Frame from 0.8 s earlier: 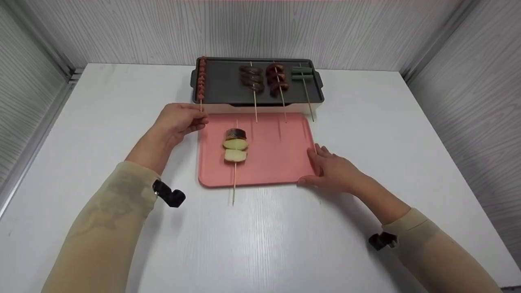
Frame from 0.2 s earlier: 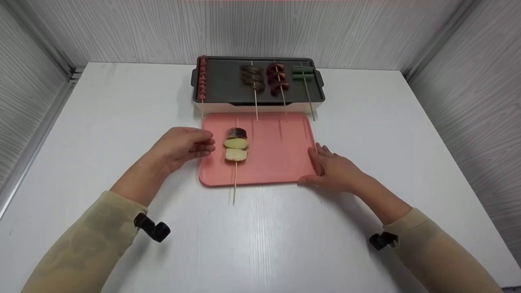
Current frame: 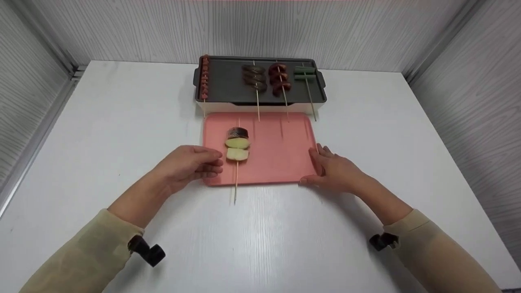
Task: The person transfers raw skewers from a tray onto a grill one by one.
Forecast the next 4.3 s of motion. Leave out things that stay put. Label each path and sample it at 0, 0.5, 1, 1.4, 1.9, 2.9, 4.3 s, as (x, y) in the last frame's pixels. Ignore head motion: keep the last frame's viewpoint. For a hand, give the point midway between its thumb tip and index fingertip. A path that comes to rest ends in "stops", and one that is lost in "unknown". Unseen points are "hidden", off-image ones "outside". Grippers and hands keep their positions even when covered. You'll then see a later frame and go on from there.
eggplant slice skewer: (238, 150) (238, 150) (237, 150) (236, 147) (236, 145) (229, 116) (226, 81)
left hand: (218, 154) (229, 188) (235, 191) (234, 184) (234, 179) (225, 159) (229, 108)

